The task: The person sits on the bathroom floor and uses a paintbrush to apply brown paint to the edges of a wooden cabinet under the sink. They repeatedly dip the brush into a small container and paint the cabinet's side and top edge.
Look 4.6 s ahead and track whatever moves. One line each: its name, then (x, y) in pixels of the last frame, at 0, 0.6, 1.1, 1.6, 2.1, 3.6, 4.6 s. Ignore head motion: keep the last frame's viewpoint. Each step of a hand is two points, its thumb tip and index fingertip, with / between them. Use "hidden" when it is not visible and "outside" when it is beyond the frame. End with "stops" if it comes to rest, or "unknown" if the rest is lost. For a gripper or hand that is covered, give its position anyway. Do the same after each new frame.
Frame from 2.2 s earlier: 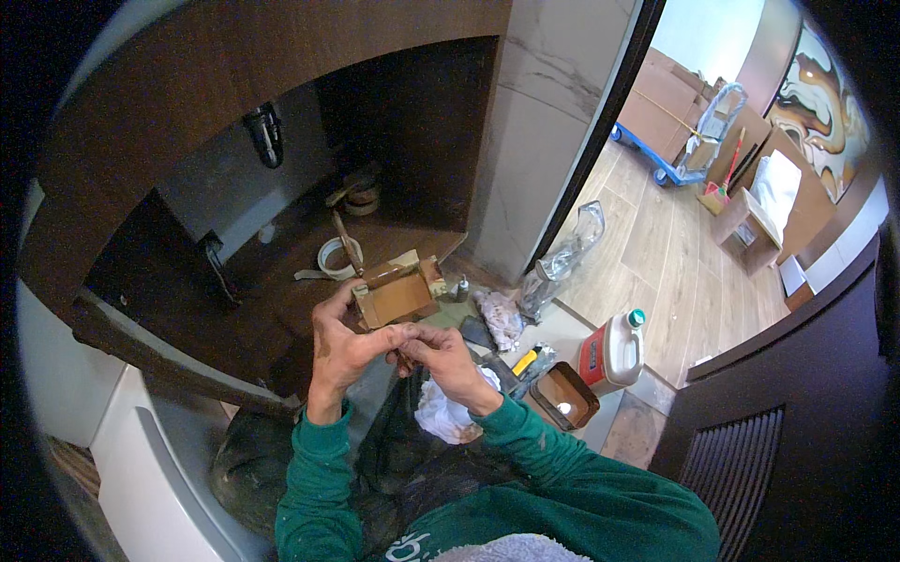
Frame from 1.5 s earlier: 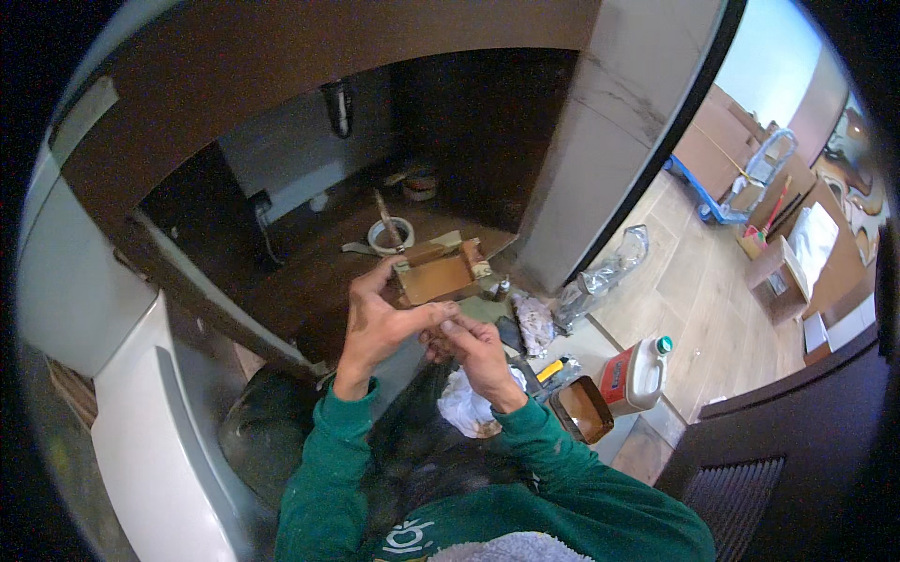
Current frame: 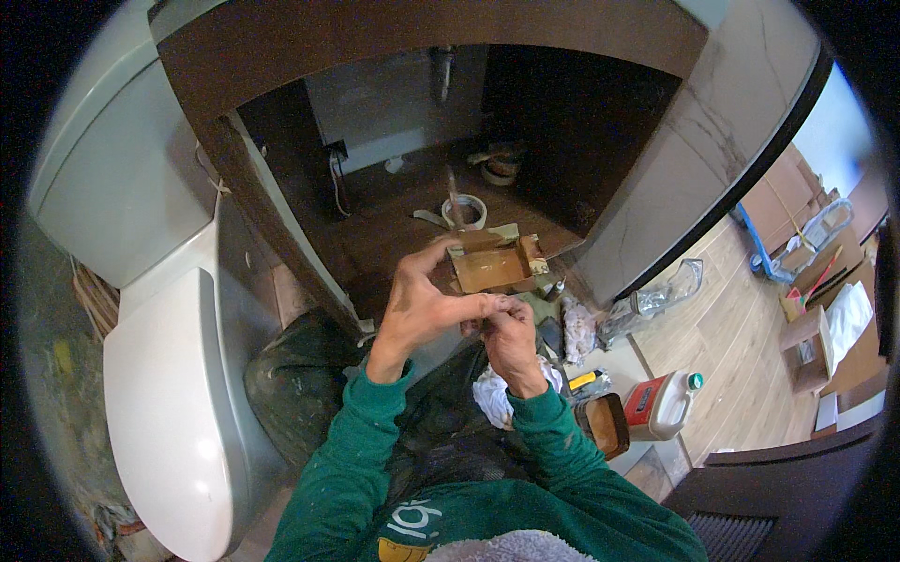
small cardboard paint tray: (496, 261) (350, 313) stops
wooden-handled paintbrush: (460, 222) (434, 219) (392, 194) (395, 192) (399, 192) (392, 192) (385, 193)
left hand: (491, 301)/(473, 233) (375, 350)/(336, 290) (369, 353)/(328, 297) stops
right hand: (481, 299)/(466, 296) (471, 295)/(458, 268) (428, 263)/(417, 237) (429, 256)/(416, 233) (436, 257)/(418, 237) (431, 261)/(412, 238) (420, 262)/(406, 239)

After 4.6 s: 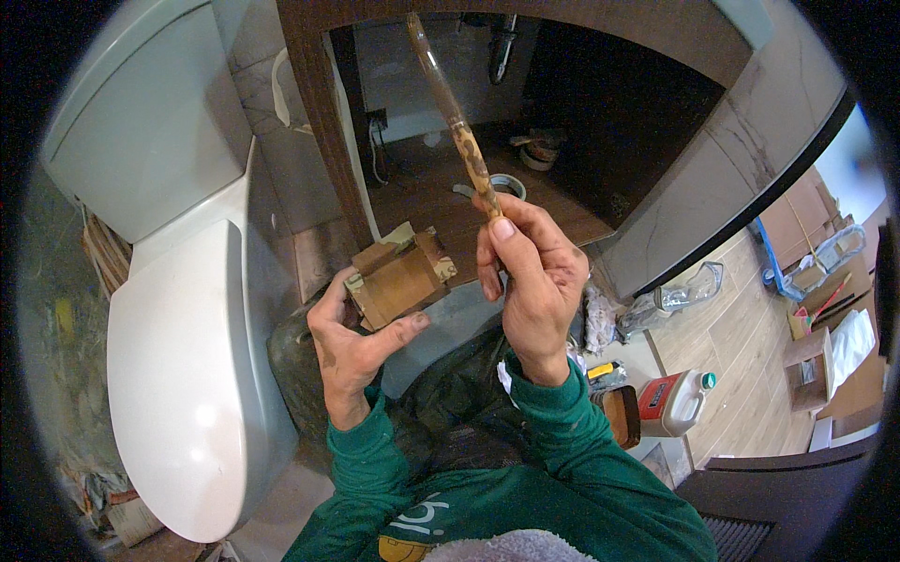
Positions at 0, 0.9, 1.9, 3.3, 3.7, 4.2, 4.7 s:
wooden-handled paintbrush: (468, 149) (463, 151) (469, 154) (494, 145) (497, 145) (487, 147) (490, 162)
right hand: (500, 220)/(482, 198) (497, 223)/(475, 203) (501, 219)/(480, 202) (522, 219)/(502, 199) (523, 218)/(504, 197) (519, 221)/(499, 200) (517, 232)/(498, 212)

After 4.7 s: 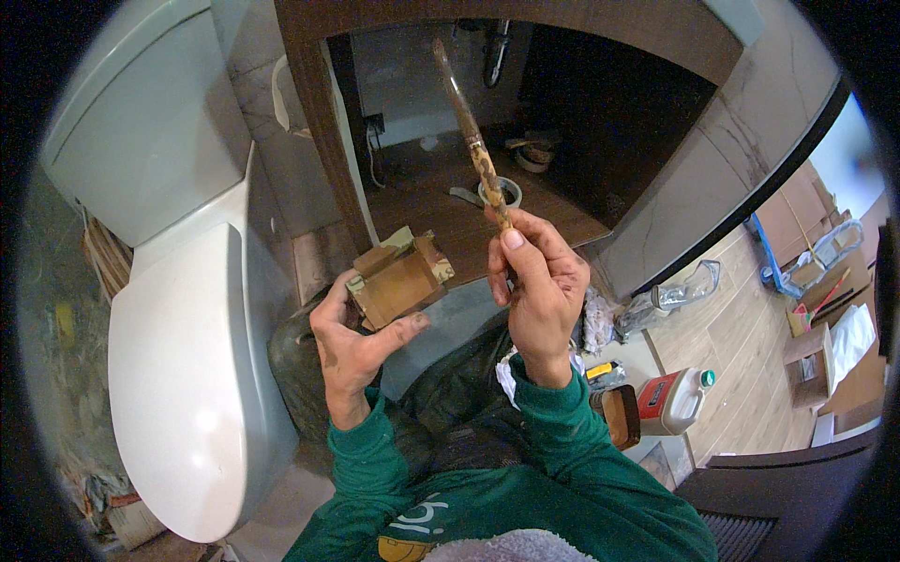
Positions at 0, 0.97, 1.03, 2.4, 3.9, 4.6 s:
small cardboard paint tray: (399, 281) (396, 285) (397, 286) (399, 282) (399, 284) (378, 301)
wooden-handled paintbrush: (484, 163) (472, 154) (471, 155) (460, 139) (453, 141) (458, 207)
left hand: (424, 318)/(385, 263) (423, 323)/(380, 268) (425, 323)/(381, 266) (426, 321)/(380, 265) (425, 323)/(380, 266) (403, 336)/(363, 285)
right hand: (511, 230)/(493, 211) (514, 228)/(495, 203) (513, 226)/(492, 202) (502, 212)/(482, 192) (496, 214)/(475, 193) (500, 266)/(482, 249)

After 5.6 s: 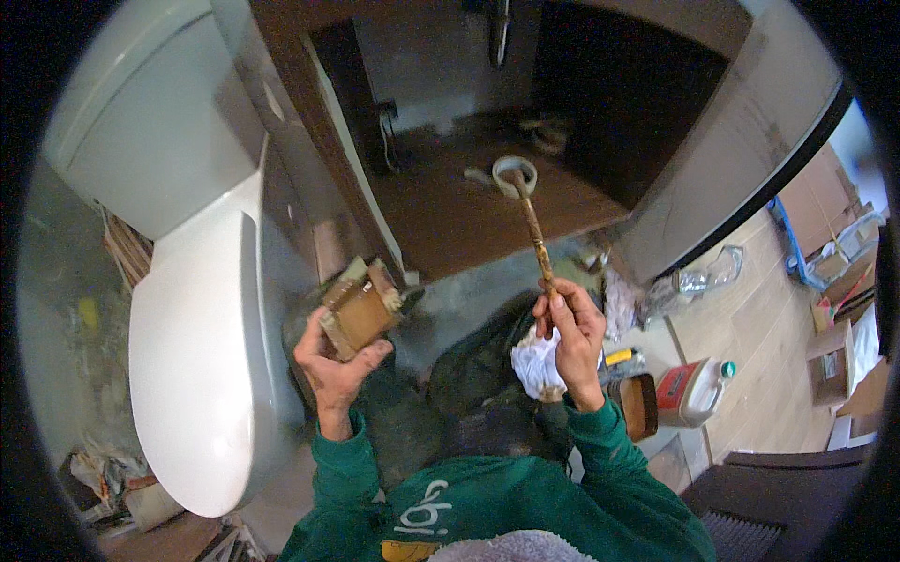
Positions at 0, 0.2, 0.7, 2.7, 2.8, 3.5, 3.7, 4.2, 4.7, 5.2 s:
small cardboard paint tray: (360, 309) (320, 326) (318, 332) (348, 329) stops
wooden-handled paintbrush: (537, 244) (516, 292) (508, 323) (537, 302) (537, 302) (529, 302) (518, 307) (511, 309) (512, 310) (504, 315)
left hand: (382, 341)/(340, 297) (347, 351)/(307, 317) (349, 350)/(299, 322) (377, 348)/(327, 317) stops
right hand: (555, 295)/(544, 283) (539, 324)/(529, 316) (532, 348)/(527, 339) (542, 323)/(536, 317) (542, 323)/(536, 317) (535, 324)/(529, 318) (526, 331)/(520, 325) (517, 331)/(511, 327) (518, 330)/(512, 324) (511, 338)/(506, 331)

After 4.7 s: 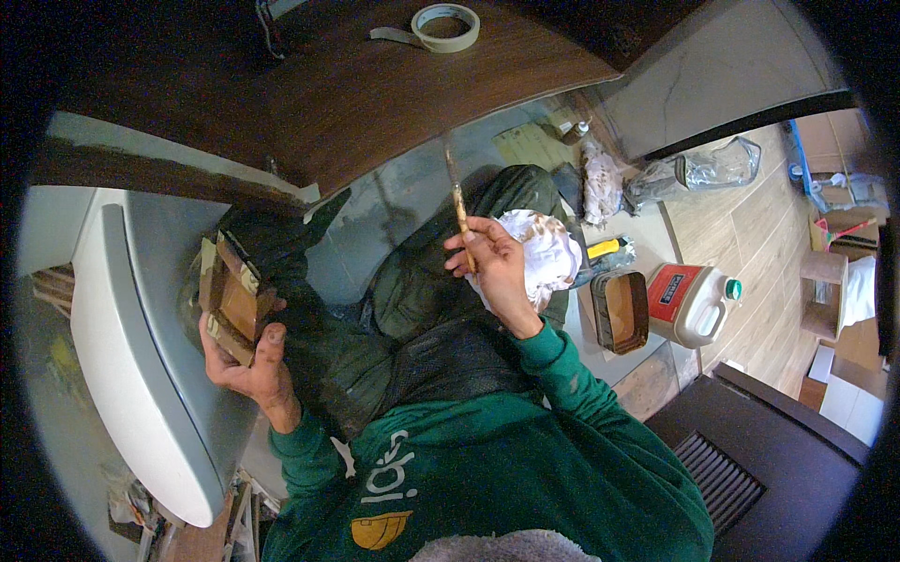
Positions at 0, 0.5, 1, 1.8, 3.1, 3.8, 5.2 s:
small cardboard paint tray: (235, 298) (236, 297) (236, 294) (241, 295) (251, 293) (276, 270) (322, 276)
wooden-handled paintbrush: (458, 202) (449, 211) (424, 221) (447, 211) (417, 223) (609, 143) (586, 179)
left hand: (265, 316)/(214, 285) (265, 314)/(214, 284) (268, 316)/(216, 283) (277, 315)/(223, 284) (284, 311)/(227, 282) (307, 292)/(251, 255) (353, 309)/(297, 263)
right hand: (469, 230)/(462, 221) (461, 242)/(455, 231) (440, 253)/(432, 244) (457, 242)/(451, 230) (436, 251)/(429, 242) (608, 163)/(604, 156) (587, 218)/(577, 214)

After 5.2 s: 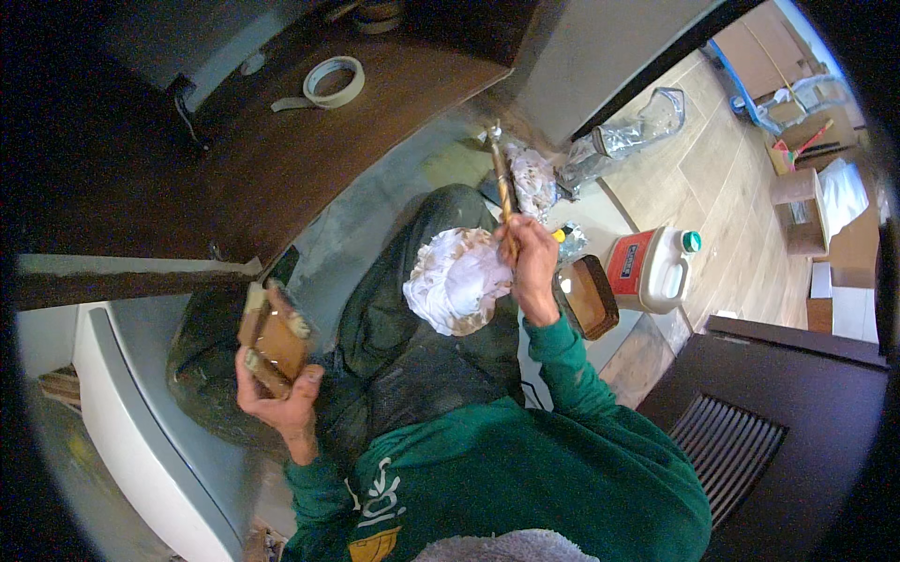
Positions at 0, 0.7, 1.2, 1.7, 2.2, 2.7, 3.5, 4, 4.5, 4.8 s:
small cardboard paint tray: (277, 339) (481, 329) (497, 270) (501, 205) (514, 157) (518, 106) (586, 282) (373, 497) (231, 515) (230, 514)
wooden-handled paintbrush: (502, 183) (412, 264) (432, 208) (428, 149) (467, 79) (492, 45) (493, 137) (171, 470) (104, 475) (106, 458)
white rag with brown-stained edges: (458, 281) (458, 281) (458, 281) (458, 281) (458, 281) (458, 281) (458, 281) (458, 281) (426, 298) (397, 303)
left hand: (308, 361)/(255, 331) (497, 380)/(464, 299) (517, 329)/(476, 246) (529, 265)/(473, 181) (557, 215)/(461, 119) (563, 158)/(471, 67) (625, 355)/(516, 196) (452, 522)/(306, 447) (306, 548)/(166, 478) (303, 547)/(172, 479)
right hand: (513, 219)/(504, 219) (463, 336)/(456, 318) (653, 324)/(653, 320) (615, 353)/(626, 352) (613, 357)/(626, 357) (609, 360)/(625, 358) (609, 356)/(623, 356) (616, 358)/(622, 357) (419, 311)/(431, 270) (411, 298)/(424, 273)

